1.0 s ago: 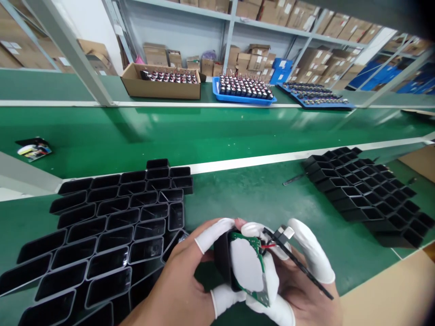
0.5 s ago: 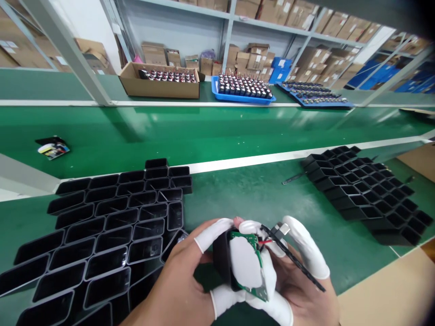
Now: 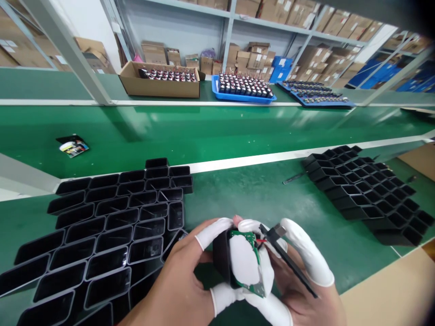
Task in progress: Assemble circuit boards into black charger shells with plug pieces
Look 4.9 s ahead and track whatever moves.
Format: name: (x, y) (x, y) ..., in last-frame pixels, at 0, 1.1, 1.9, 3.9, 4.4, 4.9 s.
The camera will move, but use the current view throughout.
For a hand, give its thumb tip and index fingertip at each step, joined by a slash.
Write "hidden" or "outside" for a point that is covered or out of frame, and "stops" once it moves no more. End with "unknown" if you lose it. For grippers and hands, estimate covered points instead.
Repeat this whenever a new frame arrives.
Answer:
black charger shell: (222, 257) (234, 252) (230, 236) (329, 199) stops
green circuit board with wired black plug piece: (246, 262) (241, 253) (239, 234) (338, 197) stops
black charger shell: (175, 244) (175, 244) (175, 244) (175, 244) (204, 255) (232, 266)
green circuit board with wired black plug piece: (73, 147) (73, 147) (73, 147) (193, 140) (214, 149) (353, 238)
left hand: (247, 282)/(241, 225) (234, 264)/(234, 230) (234, 254)/(228, 218) unknown
right hand: (263, 298)/(253, 222) (231, 258)/(222, 240) (239, 261)/(240, 227) (196, 146)/(197, 137) (213, 135)/(210, 139) (348, 234)/(323, 208)

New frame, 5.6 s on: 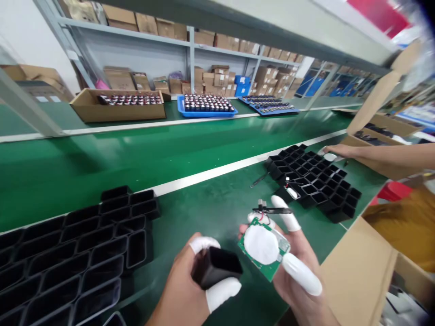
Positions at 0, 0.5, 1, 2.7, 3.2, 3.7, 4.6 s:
black charger shell: (217, 267) (222, 264) (217, 268) (215, 277) (215, 276) (213, 275) (216, 266)
green circuit board with wired black plug piece: (262, 246) (270, 262) (239, 269) hidden hidden (228, 276) (225, 266)
left hand: (234, 278)/(215, 253) (222, 243)/(224, 240) (237, 296)/(220, 239) (238, 301)/(226, 244) (222, 239)/(235, 244) (212, 239)/(226, 240) (237, 289)/(224, 238)
right hand: (286, 259)/(278, 197) (286, 298)/(297, 222) (252, 319)/(245, 234) unknown

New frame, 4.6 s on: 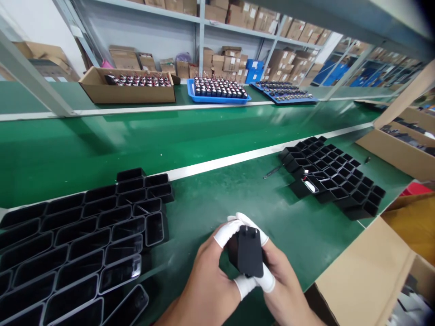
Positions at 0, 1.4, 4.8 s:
black charger shell: (237, 251) (242, 247) (295, 234)
green circuit board with wired black plug piece: (248, 252) (246, 249) (304, 233)
left hand: (259, 274)/(242, 225) (249, 261)/(240, 222) (298, 241)/(291, 214)
right hand: (248, 262)/(241, 219) (261, 246)/(240, 235) (329, 239)/(312, 215)

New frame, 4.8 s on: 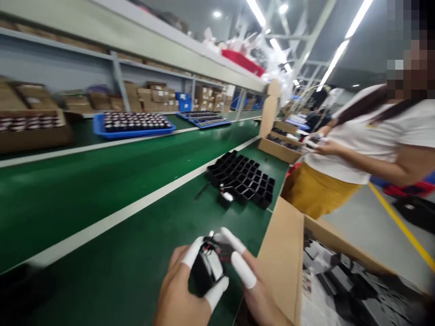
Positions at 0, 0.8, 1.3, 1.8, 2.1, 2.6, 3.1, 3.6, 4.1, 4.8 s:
black charger shell: (206, 269) (175, 296) (175, 294) (178, 294) (179, 304) (182, 300) (185, 298) (186, 296) (160, 315) (173, 322)
green circuit board with wired black plug piece: (213, 264) (187, 288) (187, 287) (188, 288) (190, 293) (193, 291) (180, 263) (181, 258) (167, 308) (181, 313)
left hand: (213, 274)/(204, 246) (187, 301)/(173, 261) (187, 299)/(173, 259) (188, 299)/(173, 260) (176, 316)/(182, 264) (168, 319)/(181, 267) (183, 311)/(166, 270) (177, 316)/(166, 270) (181, 323)/(172, 273) outside/(180, 257)
right hand: (228, 260)/(218, 238) outside/(192, 273) outside/(196, 276) (212, 319)/(202, 278) outside/(192, 294) outside/(201, 292) (204, 278)/(198, 263) (205, 279)/(203, 258) (178, 318)/(169, 286) outside/(169, 282)

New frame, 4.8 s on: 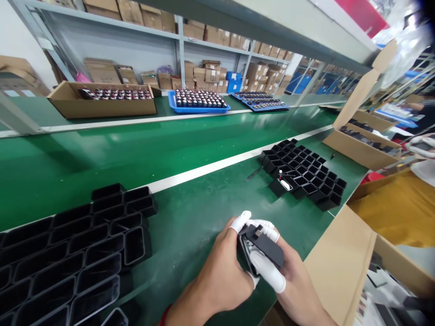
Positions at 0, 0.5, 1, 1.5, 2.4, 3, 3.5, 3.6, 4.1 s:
black charger shell: (249, 254) (242, 239) (240, 250) (237, 227) (234, 234) (223, 275) (243, 293) (228, 289) (209, 274)
green circuit board with wired black plug piece: (255, 251) (246, 235) (244, 234) (242, 218) (224, 215) (229, 268) (252, 283) (273, 266) (230, 250)
left hand: (255, 265)/(248, 213) (252, 250)/(241, 222) (236, 270)/(229, 227) (217, 265)/(213, 238) (215, 261)/(211, 236) (219, 287)/(220, 245) (239, 308)/(231, 256) (234, 310)/(225, 267) (230, 294)/(217, 246)
right hand: (248, 255)/(249, 226) (252, 258)/(262, 242) (244, 253)/(238, 237) (243, 228)/(238, 215) (241, 226)/(234, 221) (222, 284)/(218, 244) (250, 261)/(239, 260) (291, 239)/(277, 240) (242, 224)/(230, 223)

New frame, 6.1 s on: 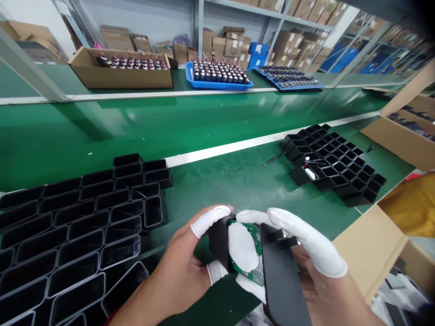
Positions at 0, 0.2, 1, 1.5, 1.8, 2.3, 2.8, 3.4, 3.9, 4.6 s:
black charger shell: (220, 243) (221, 243) (222, 246) (221, 248) (221, 248) (221, 244) (221, 241) (228, 243) (232, 240) (250, 213)
green circuit board with wired black plug piece: (244, 247) (245, 249) (249, 253) (248, 255) (248, 255) (247, 249) (243, 243) (239, 242) (237, 242) (261, 215)
left hand: (230, 256)/(231, 214) (232, 256)/(233, 214) (235, 262)/(235, 219) (231, 258)/(234, 218) (229, 255)/(233, 216) (227, 252)/(233, 217) (226, 251)/(233, 214) (246, 268)/(235, 219) (248, 258)/(233, 218) (232, 244)/(218, 208)

